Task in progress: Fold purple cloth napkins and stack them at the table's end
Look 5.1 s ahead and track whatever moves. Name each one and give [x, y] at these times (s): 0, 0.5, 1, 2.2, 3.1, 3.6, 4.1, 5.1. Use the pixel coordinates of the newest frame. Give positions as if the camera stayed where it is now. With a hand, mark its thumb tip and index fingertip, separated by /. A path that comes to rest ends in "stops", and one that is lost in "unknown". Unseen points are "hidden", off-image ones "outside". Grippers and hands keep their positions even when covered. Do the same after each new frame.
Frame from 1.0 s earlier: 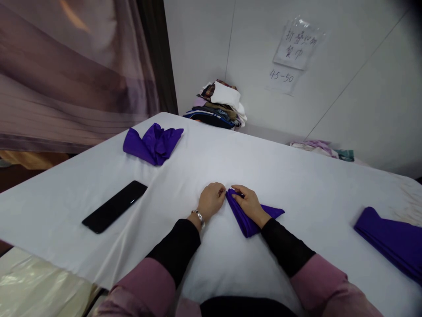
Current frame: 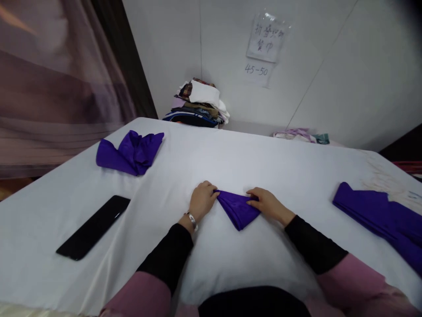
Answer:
purple cloth napkin: [238, 209] [240, 200] [242, 200] [239, 201] [239, 201] [239, 201] [239, 202] [236, 204]
left hand: [218, 193]/[219, 191] [217, 183]/[218, 185] [214, 213]/[218, 215] [242, 186]/[239, 185] [242, 185]/[239, 179] [242, 186]/[240, 181] [242, 186]/[239, 190] [237, 184]/[243, 182]
right hand: [249, 202]/[245, 195] [262, 194]/[260, 195] [276, 217]/[263, 213] [241, 210]/[244, 189] [245, 206]/[246, 186] stops

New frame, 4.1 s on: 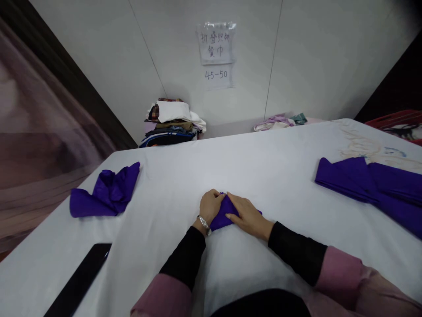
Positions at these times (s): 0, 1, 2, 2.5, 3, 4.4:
purple cloth napkin: [224, 212] [220, 215] [223, 220] [223, 222] [224, 221] [236, 212]
left hand: [224, 194]/[223, 199] [218, 194]/[224, 190] [216, 201]/[223, 199] [216, 201]/[222, 201] [222, 223]/[215, 226] [240, 228]/[228, 207]
right hand: [228, 215]/[226, 193] [229, 214]/[227, 192] [230, 211]/[225, 195] [229, 212]/[224, 199] [229, 213]/[224, 202] [249, 197]/[244, 188]

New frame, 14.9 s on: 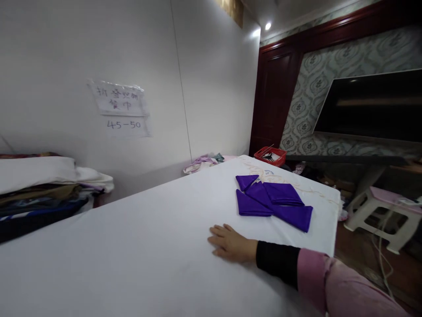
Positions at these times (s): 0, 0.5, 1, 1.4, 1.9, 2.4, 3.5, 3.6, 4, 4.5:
right hand: [215, 255]/[208, 243] outside outside outside outside outside outside outside/[145, 309] [172, 303]/[171, 302] [181, 306]/[175, 310]

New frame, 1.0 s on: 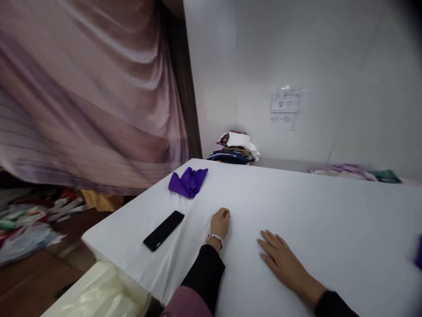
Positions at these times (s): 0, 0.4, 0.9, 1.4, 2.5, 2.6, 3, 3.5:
purple cloth napkin: [178, 186] [178, 186] [178, 186] [177, 183] [242, 186] [279, 209] [280, 236] [291, 238]
left hand: [228, 214]/[231, 213] [224, 211]/[225, 215] [211, 203]/[211, 205] [185, 190]/[179, 191] [236, 187]/[234, 191] [256, 197]/[255, 203] [255, 215]/[250, 220] [273, 250]/[275, 227]
right hand: [262, 255]/[257, 241] [262, 259]/[257, 243] [263, 259]/[257, 244] [264, 261]/[257, 244] [274, 237]/[273, 221] [286, 230]/[281, 218] [301, 227]/[297, 228] [312, 232]/[303, 232]

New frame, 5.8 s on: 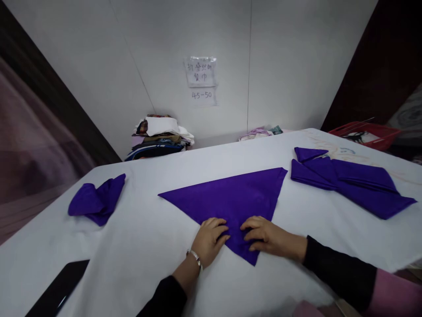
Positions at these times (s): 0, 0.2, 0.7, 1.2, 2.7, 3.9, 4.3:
purple cloth napkin: [234, 204] [230, 201] [233, 202] [233, 206] [233, 199] [229, 225] [236, 224]
left hand: [229, 236]/[231, 231] [228, 236]/[230, 230] [226, 232]/[229, 232] [227, 226]/[230, 226] [190, 200]/[182, 194] [194, 311]/outside [215, 299]/[229, 297]
right hand: [250, 250]/[244, 244] [247, 241]/[246, 244] [246, 232]/[247, 237] [246, 230]/[238, 226] [262, 279]/[243, 252] [304, 212]/[300, 213] [272, 283]/[251, 241]

